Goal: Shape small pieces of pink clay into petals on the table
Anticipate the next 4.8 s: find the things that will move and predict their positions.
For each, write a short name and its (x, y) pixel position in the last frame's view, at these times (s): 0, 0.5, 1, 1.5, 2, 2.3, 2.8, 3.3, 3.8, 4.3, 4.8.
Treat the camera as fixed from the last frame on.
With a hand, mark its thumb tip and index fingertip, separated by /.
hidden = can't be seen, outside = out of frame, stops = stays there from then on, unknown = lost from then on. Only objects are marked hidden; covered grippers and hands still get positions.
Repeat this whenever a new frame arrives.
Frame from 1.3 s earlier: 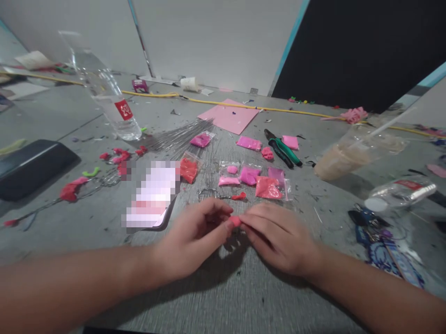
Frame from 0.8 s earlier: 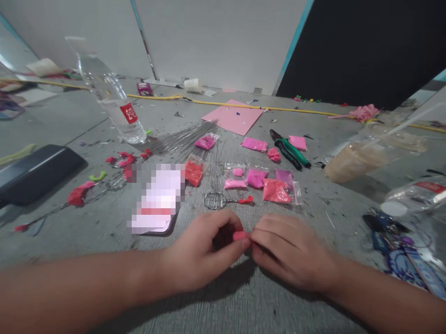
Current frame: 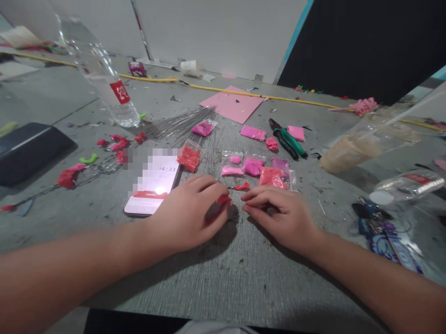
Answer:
pink clay lump: (224, 199) (221, 195) (222, 198) (222, 199) (228, 208) (233, 213) (232, 214) (224, 201) (219, 200) (218, 198) (216, 197)
left hand: (226, 206)/(227, 202) (228, 201)/(227, 199) (229, 202)/(228, 199) (228, 204)/(227, 201) (232, 210)/(232, 209) (236, 216)/(235, 214) (235, 219)/(234, 217) (218, 204)/(225, 199) (218, 203)/(218, 198) (241, 225)/(235, 241) (241, 237)/(237, 246)
right hand: (245, 207)/(249, 211) (237, 216)/(238, 215) (239, 207)/(237, 209) (234, 224)/(235, 217) (254, 208)/(244, 202) (244, 221)/(240, 215) (259, 214)/(261, 222) (247, 209)/(250, 210) (252, 206)/(258, 210) (242, 236)/(227, 236) (241, 238)/(227, 238)

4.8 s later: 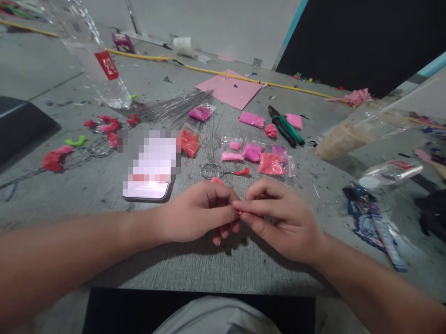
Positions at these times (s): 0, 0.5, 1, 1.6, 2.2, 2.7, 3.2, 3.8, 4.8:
tiny pink clay rosebud: hidden hidden hidden hidden hidden (253, 193) (256, 205) (258, 205) (262, 221)
left hand: (245, 217)/(241, 224) (234, 214)/(228, 228) (238, 209)/(235, 219) (237, 206)/(238, 202) (241, 204)/(239, 207) (256, 192)/(253, 199) (256, 203)/(258, 206) (256, 206)/(262, 209) (260, 222)/(275, 222)
right hand: (245, 216)/(232, 216) (241, 221)/(238, 215) (249, 217)/(251, 204) (265, 172)/(260, 186) (282, 172)/(268, 195) (261, 213)/(252, 228) (256, 216)/(264, 237) (256, 213)/(260, 234) (256, 224)/(255, 235)

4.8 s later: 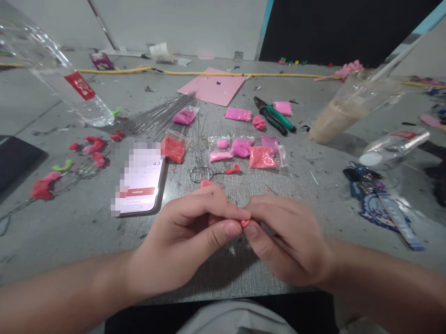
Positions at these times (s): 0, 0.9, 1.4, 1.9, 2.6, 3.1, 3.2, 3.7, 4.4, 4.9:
tiny pink clay rosebud: (245, 223) (251, 246) (251, 249) (252, 252) (248, 252) (245, 241) (244, 239) (240, 226) (236, 222) (236, 223)
left hand: (241, 225)/(256, 223) (254, 254)/(250, 248) (253, 251)/(250, 248) (250, 254)/(260, 254) (251, 255)/(265, 256) (247, 249)/(258, 246) (244, 246)/(256, 243) (239, 229)/(247, 231) (225, 216)/(236, 220) (215, 197)/(213, 187)
right hand: (239, 227)/(241, 238) (251, 248)/(249, 266) (250, 253)/(254, 273) (247, 259)/(251, 266) (240, 258)/(252, 251) (239, 241)/(251, 243) (239, 237)/(253, 243) (256, 216)/(262, 230) (252, 194)/(260, 211) (256, 183)/(246, 181)

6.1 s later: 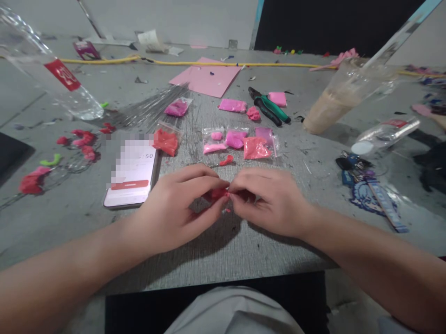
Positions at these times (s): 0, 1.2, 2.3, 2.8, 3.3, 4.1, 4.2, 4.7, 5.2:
pink clay lump: (220, 194) hidden (206, 178) stops
tiny pink clay rosebud: (228, 211) (228, 211) (228, 211) (228, 211) (226, 204) (223, 190) (225, 191) (231, 206) (233, 208)
small pink clay petal: hidden hidden (225, 220) (241, 188) (244, 189) (258, 206) (254, 203) (243, 214) (238, 213)
left hand: (223, 199)/(226, 195) (224, 194)/(225, 204) (221, 212)/(219, 227) (219, 220)/(228, 218) (225, 212)/(229, 214) (220, 196)/(225, 194) (222, 197)/(227, 195) (231, 210)/(237, 208) (232, 212)/(235, 210)
right hand: (233, 196)/(234, 203) (227, 205)/(224, 205) (225, 224)/(223, 218) (233, 204)/(246, 187) (234, 203)/(252, 190) (252, 211)/(252, 222) (247, 210)/(245, 220) (239, 221)/(240, 229) (236, 218)/(242, 232)

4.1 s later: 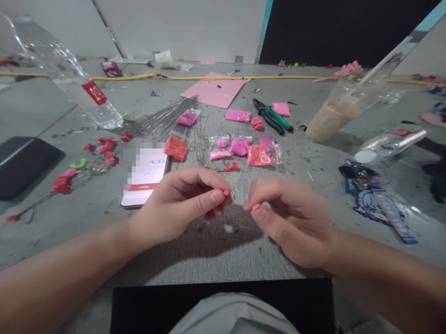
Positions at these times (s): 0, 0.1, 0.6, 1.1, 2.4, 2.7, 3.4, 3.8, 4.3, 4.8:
tiny pink clay rosebud: (226, 193) (228, 194) (233, 206) (235, 208) (236, 214) (239, 218) (239, 224) (240, 233) (240, 238) (239, 240)
small pink clay petal: (256, 207) (253, 204) (243, 213) (239, 213) hidden hidden hidden hidden hidden hidden
left hand: (224, 197)/(228, 195) (225, 198)/(229, 196) (233, 210)/(238, 208) (234, 212)/(236, 210) (234, 219)/(239, 214) (237, 226)/(246, 222) (240, 235)/(243, 230) (240, 235)/(241, 235) (244, 242)/(245, 243) (242, 241)/(245, 244)
right hand: (251, 211)/(250, 221) (247, 210)/(245, 219) (240, 220)/(240, 227) (237, 217)/(242, 230) (237, 217)/(241, 225) (238, 222)/(243, 231) (242, 227)/(247, 238) (242, 237)/(251, 249) (240, 243)/(267, 261) (238, 244)/(264, 261)

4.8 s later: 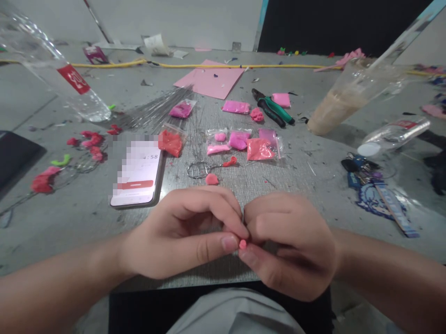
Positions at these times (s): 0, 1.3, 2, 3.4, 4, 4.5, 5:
pink clay lump: (212, 179) (212, 179) (212, 179) (223, 192) (217, 190) (213, 187) (211, 184)
tiny pink clay rosebud: (242, 245) (240, 248) (233, 231) (234, 227) stops
left hand: (247, 247)/(250, 250) (239, 257)/(251, 257) (229, 222)/(240, 228) (233, 194)/(228, 199) (227, 193)/(223, 192) (219, 190)/(222, 186) (217, 189)/(221, 179)
right hand: (242, 250)/(272, 268) (228, 266)/(255, 258) (254, 165)/(247, 164) (237, 193)/(235, 199) (244, 179)/(248, 187) (232, 189)/(239, 191) (232, 187)/(236, 193)

